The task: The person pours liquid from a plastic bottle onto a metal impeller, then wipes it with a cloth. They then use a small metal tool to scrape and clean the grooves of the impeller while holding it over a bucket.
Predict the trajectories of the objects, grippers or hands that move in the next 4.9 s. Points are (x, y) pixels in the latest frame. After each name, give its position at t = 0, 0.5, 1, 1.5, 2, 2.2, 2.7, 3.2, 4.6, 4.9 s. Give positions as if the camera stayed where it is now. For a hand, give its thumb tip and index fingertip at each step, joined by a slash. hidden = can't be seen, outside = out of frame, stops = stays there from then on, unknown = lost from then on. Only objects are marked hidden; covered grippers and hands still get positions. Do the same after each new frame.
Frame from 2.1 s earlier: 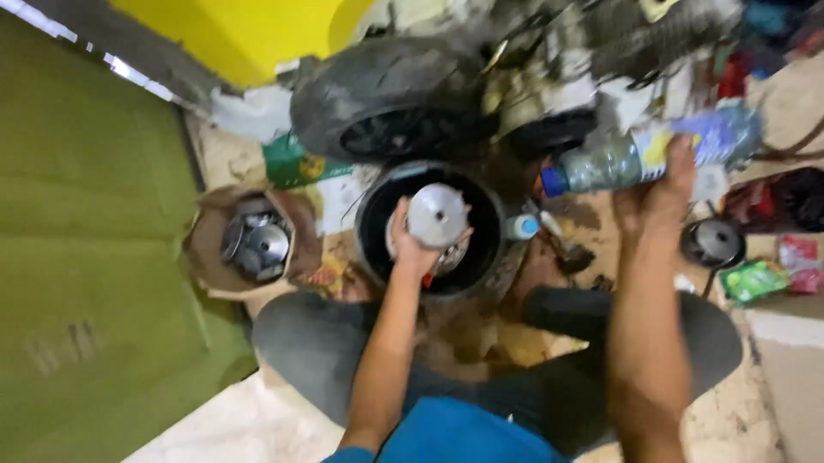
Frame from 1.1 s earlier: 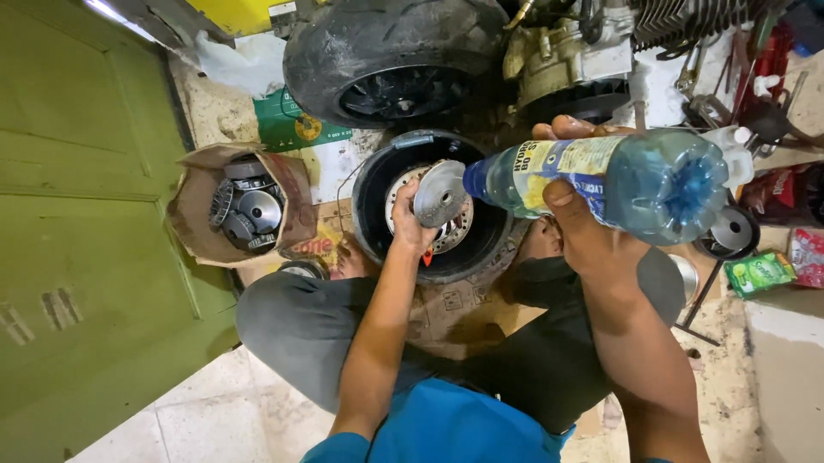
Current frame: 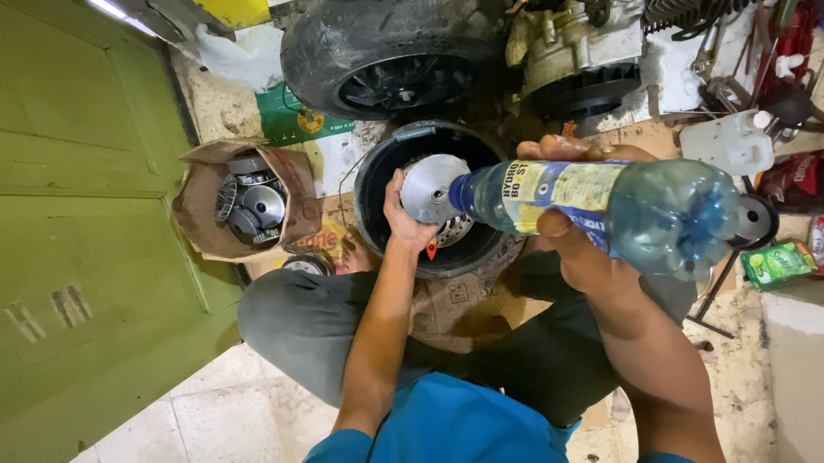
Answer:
blue-capped plastic bottle: (599, 206) (592, 199) (591, 202) (604, 186) (620, 203) (619, 204) (597, 196) (587, 196) (615, 210) (613, 212)
left hand: (398, 173)/(436, 163) (400, 187)/(406, 197) (390, 176)/(421, 167) (382, 173)/(424, 156) (387, 172)/(442, 156) (390, 173)/(439, 158) (384, 173)/(430, 146) (384, 171)/(437, 155) (405, 163)/(422, 166) (413, 172)/(420, 174)
right hand: (553, 218)/(596, 171) (543, 214)/(584, 156) (533, 220)/(580, 165) (559, 198)/(593, 148) (570, 212)/(633, 161) (561, 211)/(622, 162) (543, 211)/(569, 156) (537, 217)/(569, 158) (560, 217)/(621, 167) (557, 219)/(624, 172)

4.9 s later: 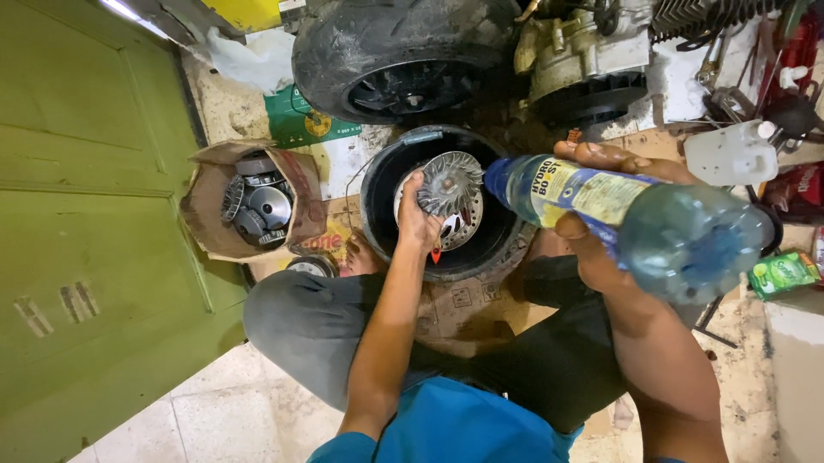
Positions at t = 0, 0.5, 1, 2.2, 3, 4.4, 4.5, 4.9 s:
blue-capped plastic bottle: (624, 216) (623, 218) (624, 216) (623, 224) (620, 228) (627, 162) (636, 170) (636, 195)
left hand: (420, 175)/(427, 177) (412, 171)/(420, 172) (425, 191)/(428, 172) (428, 178)/(429, 181) (423, 182)/(426, 179) (428, 184)/(436, 184) (427, 184)/(434, 184) (430, 169)/(447, 176)
right hand: (568, 222)/(636, 177) (569, 232)/(633, 177) (567, 226)/(626, 179) (541, 232)/(620, 178) (556, 239)/(622, 180) (561, 174)/(602, 131) (574, 182)/(610, 141) (573, 193)/(623, 159)

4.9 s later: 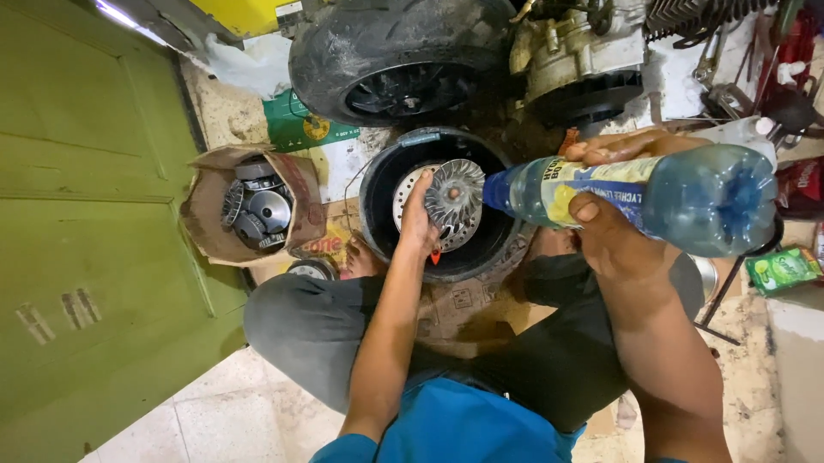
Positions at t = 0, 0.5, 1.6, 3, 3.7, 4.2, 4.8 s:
blue-capped plastic bottle: (631, 197) (631, 203) (636, 211) (635, 214) (632, 216) (621, 223) (618, 237)
left hand: (428, 172)/(445, 179) (429, 181)/(434, 185) (425, 184)/(429, 181) (436, 183)/(434, 182) (435, 180)/(436, 182) (442, 182)/(439, 182) (443, 177)/(440, 185)
right hand: (569, 196)/(617, 161) (568, 200)/(612, 165) (577, 205)/(657, 164) (573, 216)/(657, 145) (580, 208)/(658, 159) (556, 227)/(602, 183) (560, 243)/(624, 203)

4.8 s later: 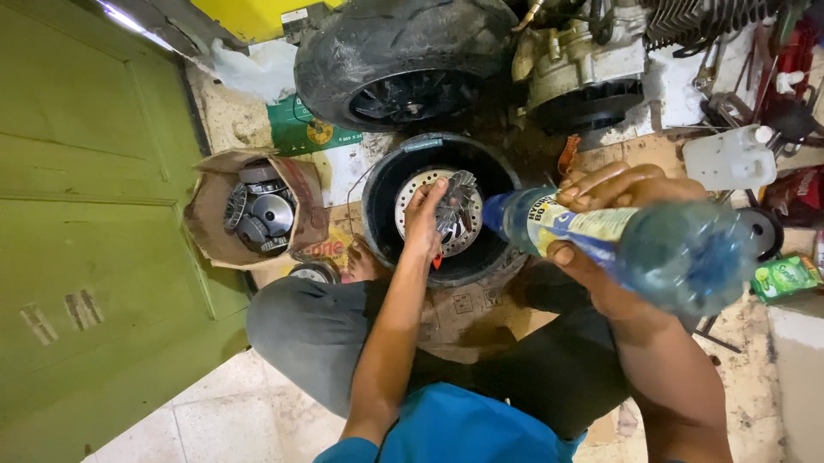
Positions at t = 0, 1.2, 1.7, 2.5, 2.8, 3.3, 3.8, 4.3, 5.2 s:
blue-capped plastic bottle: (618, 239) (662, 225) (662, 230) (650, 228) (646, 226) outside (637, 207) (647, 182) (647, 182)
round finned metal impeller: (455, 202) (452, 197) (449, 197) (447, 191) (445, 185) (450, 181) (451, 186) (468, 178) (451, 185)
left hand: (445, 181)/(442, 189) (437, 185)/(434, 185) (427, 190)/(431, 186) (429, 191)/(423, 191) (433, 194)/(421, 192) (461, 198)/(443, 198) (466, 210)/(447, 202) (469, 203)/(458, 196) (412, 200)/(417, 192)
right hand: (561, 245)/(624, 206) (608, 214)/(692, 185) (597, 219)/(685, 190) (586, 225)/(646, 186) (580, 231)/(663, 181) outside (649, 178)/(639, 192) (689, 150)/(677, 170) (756, 251)/(769, 236)

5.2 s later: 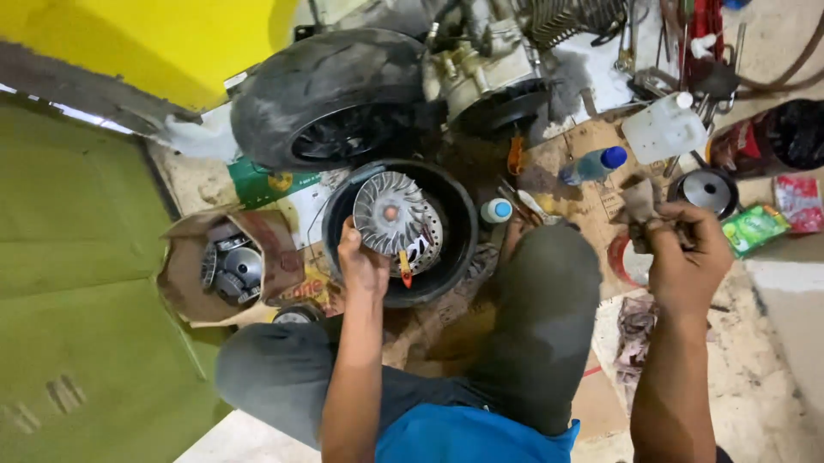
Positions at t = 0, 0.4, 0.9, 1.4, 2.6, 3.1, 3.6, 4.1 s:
round finned metal impeller: (390, 212) (376, 227) (379, 240) (359, 247) (364, 261) (393, 227) (361, 235) (366, 234)
small dirty brown cloth: (646, 210) (361, 218) (399, 212) (369, 230) (330, 260) (369, 243) (338, 241) (359, 240)
left hand: (355, 232)/(361, 224) (344, 251)/(348, 245) (354, 292)/(339, 235) (388, 304)/(339, 203) (367, 300)/(361, 210) (366, 299)/(367, 229) (373, 279)/(377, 195) (373, 273)/(381, 194)
right hand: (662, 223)/(667, 208) (373, 215)/(371, 192) (396, 205)/(390, 185) (376, 234)/(370, 223) (374, 296)/(330, 284) (369, 245)/(364, 233) (358, 267)/(335, 257) (364, 257)/(359, 245)

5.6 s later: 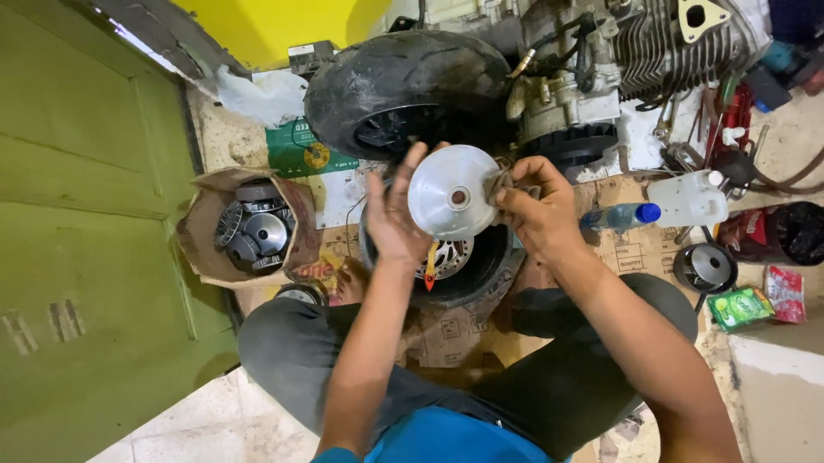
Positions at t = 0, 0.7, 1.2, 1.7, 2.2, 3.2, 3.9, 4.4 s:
round finned metal impeller: (456, 193) (448, 202) (431, 190) (437, 197) (463, 198) (455, 196) (452, 211) (439, 195)
small dirty brown cloth: (501, 189) (452, 183) (456, 185) (461, 187) hidden hidden (453, 181) (457, 222)
left hand: (368, 175)/(420, 143) (418, 178)/(458, 169) (383, 184)/(430, 148) (388, 175)/(440, 150) (414, 180)/(458, 159) (394, 181)/(443, 170) (416, 191)/(467, 173) (355, 183)/(450, 142)
right hand: (494, 192)/(511, 177) (453, 190)/(450, 157) (411, 285)/(403, 232) (437, 249)/(461, 153) (415, 291)/(411, 195) (406, 298)/(404, 199) (430, 248)/(454, 154) (449, 268)/(434, 237)

